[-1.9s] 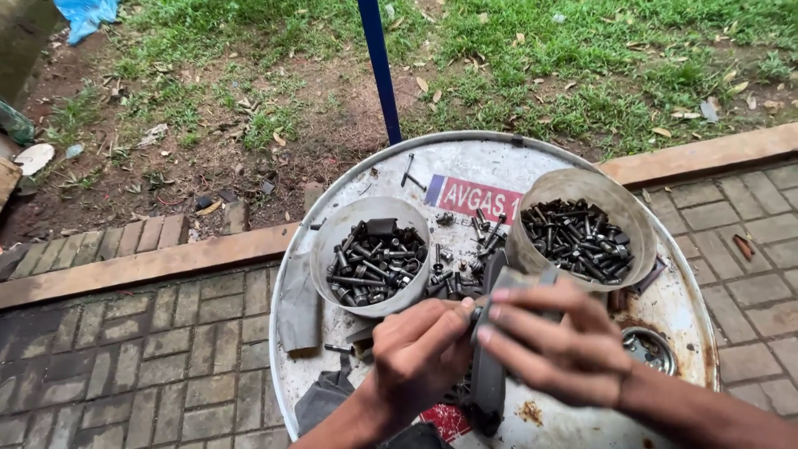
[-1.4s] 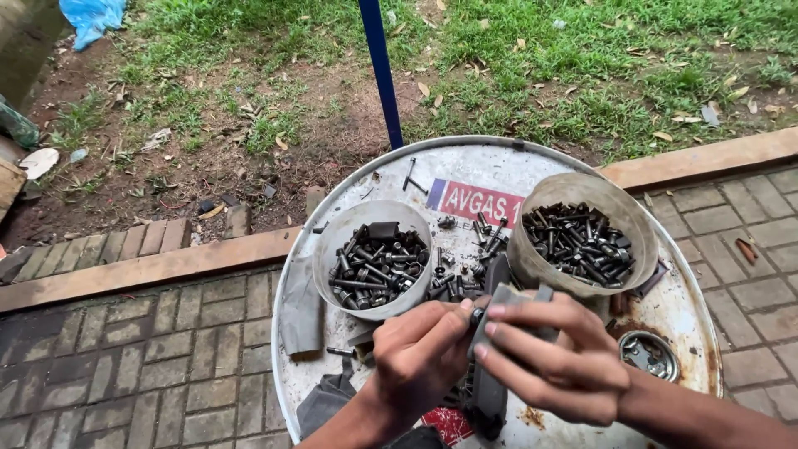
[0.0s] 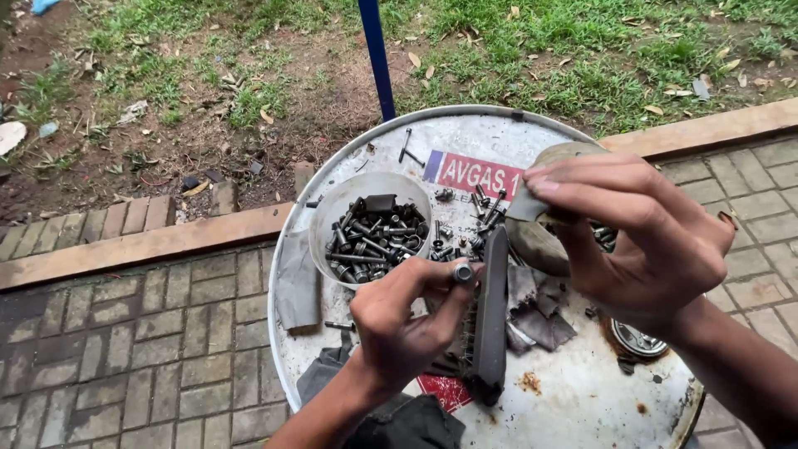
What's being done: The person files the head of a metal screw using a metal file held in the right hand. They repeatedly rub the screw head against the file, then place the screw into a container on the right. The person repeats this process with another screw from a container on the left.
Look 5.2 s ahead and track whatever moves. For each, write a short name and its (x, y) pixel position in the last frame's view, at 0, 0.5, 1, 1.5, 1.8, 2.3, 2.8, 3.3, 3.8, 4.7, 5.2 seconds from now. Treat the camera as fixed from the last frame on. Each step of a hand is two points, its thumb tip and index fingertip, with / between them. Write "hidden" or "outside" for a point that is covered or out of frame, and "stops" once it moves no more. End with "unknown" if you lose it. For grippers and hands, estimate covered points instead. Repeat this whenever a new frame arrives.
folded grey sandpaper: (529, 203) (497, 236) (476, 267) (470, 273) (460, 296) (466, 285) (473, 279) (477, 275) (481, 256) (473, 287) (477, 279)
left hand: (466, 277)/(459, 281) (466, 270)/(465, 248) (461, 269)/(471, 251) (446, 274)/(472, 253) (454, 280)/(467, 256) (452, 272)/(469, 258) (447, 275)/(470, 259) (444, 270)/(467, 261) (459, 269)/(472, 261) (467, 279)/(477, 262) (458, 278)/(481, 266)
right hand: (549, 208)/(552, 188) (509, 244)/(507, 229) (504, 291)/(476, 265) (479, 289)/(471, 269) (482, 314)/(457, 297) (489, 303)/(463, 287) (481, 294)/(470, 272) (486, 288)/(476, 266) (498, 275)/(484, 266) (480, 309)/(472, 294) (492, 315)/(475, 282)

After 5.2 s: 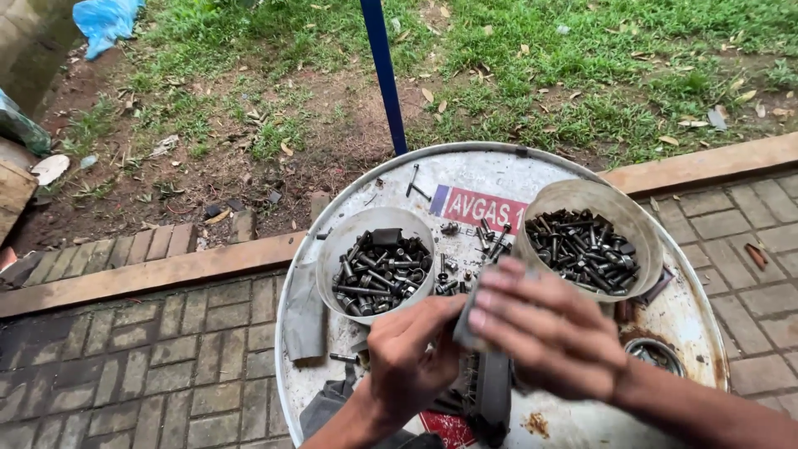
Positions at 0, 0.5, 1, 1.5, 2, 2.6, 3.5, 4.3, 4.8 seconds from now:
folded grey sandpaper: (470, 314) (475, 304) (482, 280) (474, 324) (473, 332) (494, 268) (490, 291) (471, 315) (507, 250)
metal bolt: hidden hidden hidden hidden (468, 317) (469, 310) (465, 300) (458, 308) (453, 312)
left hand: (455, 312)/(476, 302) (447, 306)/(472, 297) (463, 307)/(473, 301) (468, 314)/(473, 309) (468, 320)/(476, 313) (475, 315)/(470, 305) (456, 301)/(467, 292) (456, 306)/(471, 301) (455, 308)/(462, 303)
right hand: (485, 352)/(468, 318) (504, 336)/(475, 304) (489, 305)/(480, 288) (486, 355)/(472, 336) (489, 362)/(473, 344) (504, 284)/(497, 266) (491, 317)/(486, 302) (492, 340)/(469, 326) (535, 295)/(492, 267)

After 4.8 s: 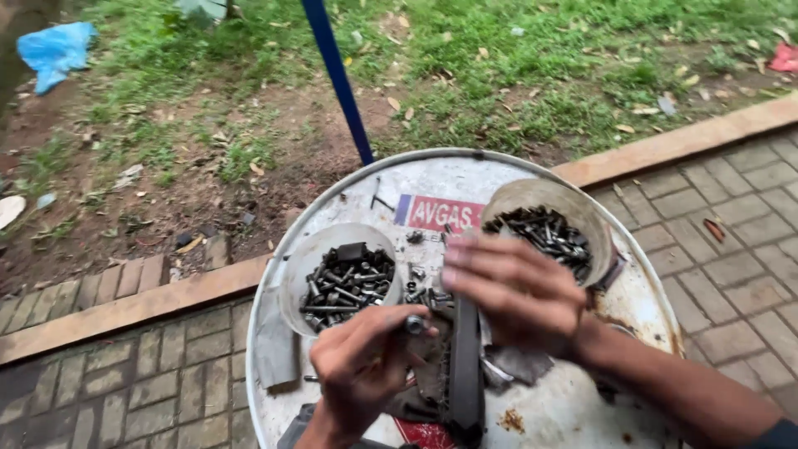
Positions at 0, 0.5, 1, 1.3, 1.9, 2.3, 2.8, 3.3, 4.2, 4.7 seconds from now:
folded grey sandpaper: (454, 259) (528, 205) (543, 177) (542, 242) (563, 288) (569, 284) (570, 287) stops
metal bolt: (413, 324) (428, 297) hidden hidden hidden hidden hidden hidden hidden hidden
left hand: (415, 320)/(421, 314) (424, 293)/(431, 278) (424, 296)/(406, 253) (428, 295)/(411, 266) (504, 247)/(509, 239) (504, 221)/(504, 220) (499, 219)/(502, 213) (513, 222)/(512, 223) (501, 235)/(502, 229) (530, 210)/(531, 199)
right hand: (482, 301)/(443, 277) (538, 205)/(533, 203) (551, 176)/(548, 172) (556, 251)/(536, 234) (570, 286)/(548, 286) (575, 286)/(555, 287) stops

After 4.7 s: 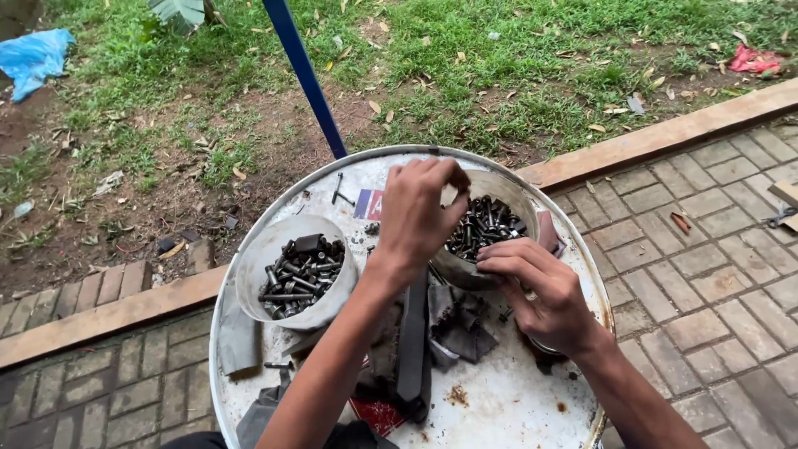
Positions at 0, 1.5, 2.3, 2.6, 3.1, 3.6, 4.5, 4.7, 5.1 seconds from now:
folded grey sandpaper: (486, 268) (397, 229) (406, 256) (407, 268) (389, 275) (379, 291) (383, 258) (376, 263) (367, 285)
metal bolt: hidden (356, 255) (369, 274) (367, 280) (367, 288) (365, 285) (352, 278) (355, 276) (363, 278)
left hand: (465, 199)/(464, 188) (362, 253)/(352, 235) (374, 283)/(356, 272) (371, 293)/(356, 285) (373, 301)/(356, 287) (370, 299)/(354, 299) (340, 283)/(344, 265) (355, 279)/(352, 273) (363, 291)/(359, 275)
right hand: (491, 268)/(479, 267) (409, 225)/(393, 222) (413, 270)/(416, 251) (419, 278)/(417, 258) (404, 301)/(397, 282) (398, 316)/(373, 303) (390, 275)/(388, 264) (386, 281)/(378, 270) (386, 310)/(366, 294)

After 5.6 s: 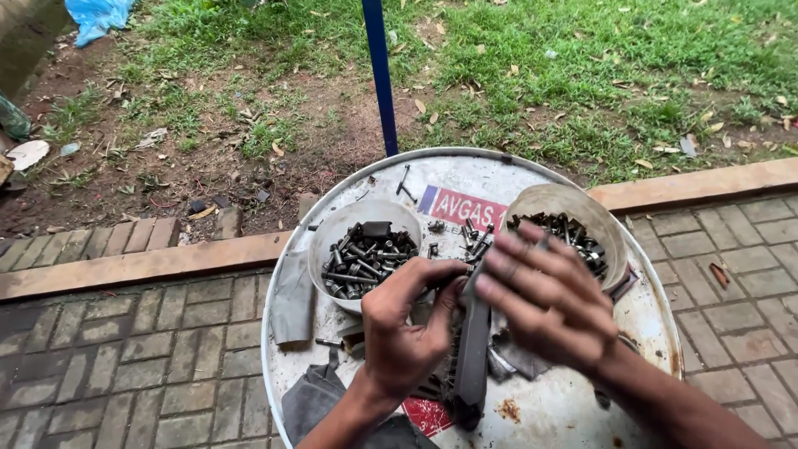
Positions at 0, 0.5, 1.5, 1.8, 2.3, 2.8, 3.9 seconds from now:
folded grey sandpaper: (478, 277) (479, 281) (478, 281) (476, 279) (477, 280) (471, 291) (464, 317)
left hand: (458, 282)/(464, 270) (457, 290)/(467, 277) (446, 289)/(468, 282) (440, 287)/(463, 280) (451, 278)/(465, 281) (450, 295)/(470, 284) (461, 292)/(475, 285)
right hand: (491, 297)/(477, 284) (495, 311)/(475, 291) (499, 315)/(479, 291) (500, 316)/(474, 290) (502, 318)/(473, 292) (496, 326)/(472, 304) (482, 365)/(459, 332)

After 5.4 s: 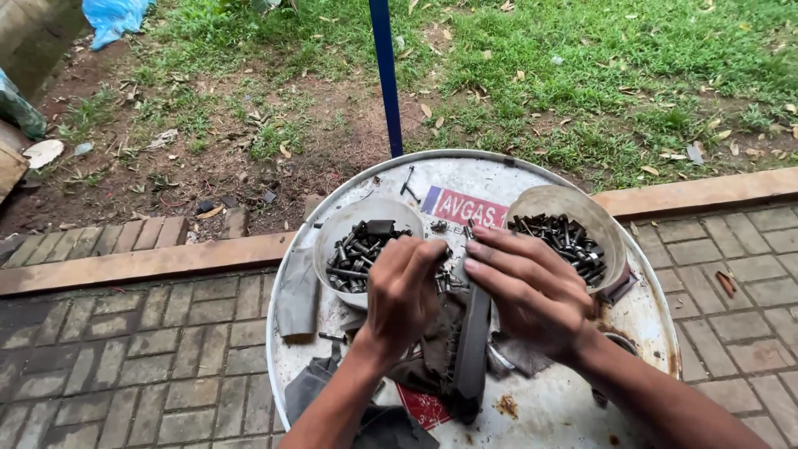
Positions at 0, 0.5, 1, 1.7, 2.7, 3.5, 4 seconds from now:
folded grey sandpaper: (465, 264) (472, 223) (471, 241) (477, 231) (485, 238) (477, 240) (472, 243)
metal bolt: (444, 253) hidden hidden (459, 229) hidden (464, 293) (413, 336)
left hand: (438, 254)/(449, 250) (432, 253)/(445, 243) (452, 248)/(456, 247) (453, 233)/(456, 228) (457, 261)/(451, 255) (463, 304)/(463, 288) (404, 343)/(411, 330)
right hand: (475, 271)/(461, 275) (475, 217)/(462, 218) (485, 240)/(467, 239) (486, 231)/(473, 226) (494, 237)/(485, 232) (491, 249)/(484, 225) (481, 255)/(469, 239)

